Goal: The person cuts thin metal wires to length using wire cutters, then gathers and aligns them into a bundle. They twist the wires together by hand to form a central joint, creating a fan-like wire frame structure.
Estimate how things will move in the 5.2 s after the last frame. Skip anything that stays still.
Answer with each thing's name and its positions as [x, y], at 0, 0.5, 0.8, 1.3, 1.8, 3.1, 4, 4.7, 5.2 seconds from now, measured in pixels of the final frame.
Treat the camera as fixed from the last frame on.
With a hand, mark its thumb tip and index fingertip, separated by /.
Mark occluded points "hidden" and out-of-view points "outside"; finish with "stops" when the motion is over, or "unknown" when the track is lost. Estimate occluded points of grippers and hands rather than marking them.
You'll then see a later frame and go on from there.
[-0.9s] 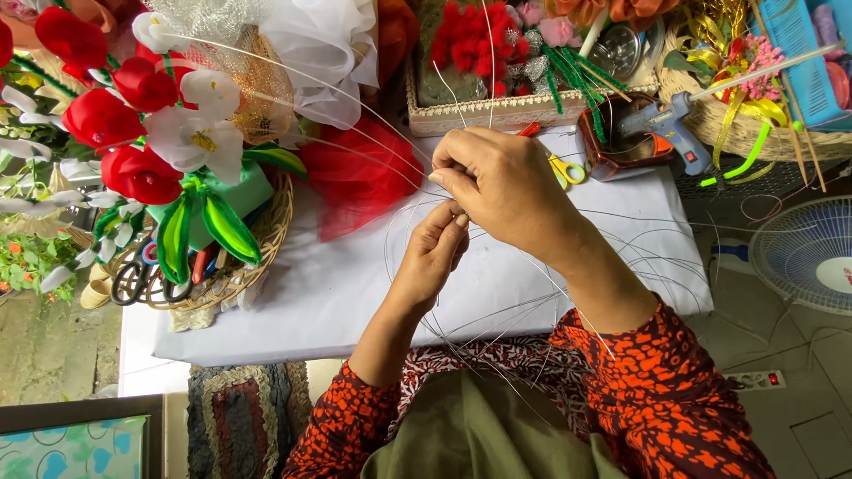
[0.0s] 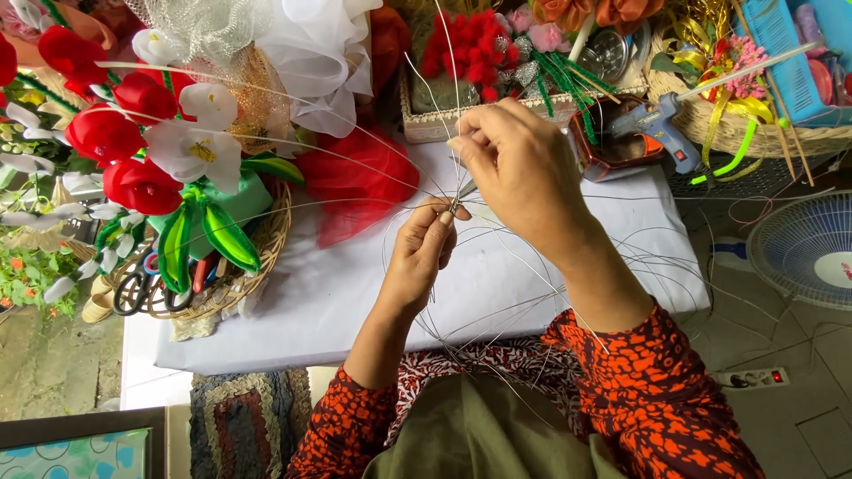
fan-shaped bundle of thin metal wires: [454, 202] [464, 201] [437, 158] [421, 95] [418, 119] [437, 111] [412, 118] [435, 110] [435, 114]
left hand: [449, 213]/[466, 215] [459, 212]/[473, 215] [433, 167]/[450, 165] [420, 111]/[438, 108] [415, 131]/[431, 129] [433, 122]/[452, 124] [413, 126]/[427, 129] [437, 117]/[449, 121] [441, 127]/[453, 129]
right hand: [460, 135]/[463, 128] [444, 139]/[435, 134] [544, 137]/[517, 122] [465, 282]/[463, 241] [464, 243]/[458, 232] [446, 225]/[451, 185] [441, 232]/[428, 233] [472, 221]/[468, 219] [485, 224]/[477, 216]

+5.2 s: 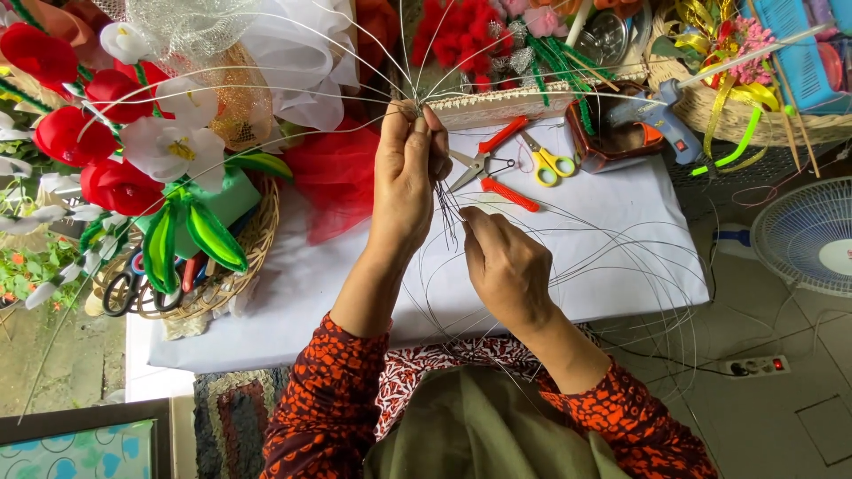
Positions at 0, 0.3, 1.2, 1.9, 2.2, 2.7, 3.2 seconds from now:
fan-shaped bundle of thin metal wires: [418, 106] [420, 109] [431, 134] [445, 180] [440, 202] [421, 173] [424, 182]
left hand: [424, 120]/[437, 122] [421, 125]/[436, 128] [429, 143]/[445, 150] [441, 191]/[458, 199] [437, 216]/[456, 228] [415, 187]/[435, 198] [420, 196]/[437, 208]
right hand: [473, 220]/[465, 212] [484, 214]/[474, 210] [476, 224]/[470, 215] [456, 238]/[449, 235] [489, 197]/[470, 185] [443, 181]/[427, 169] [431, 261]/[427, 250]

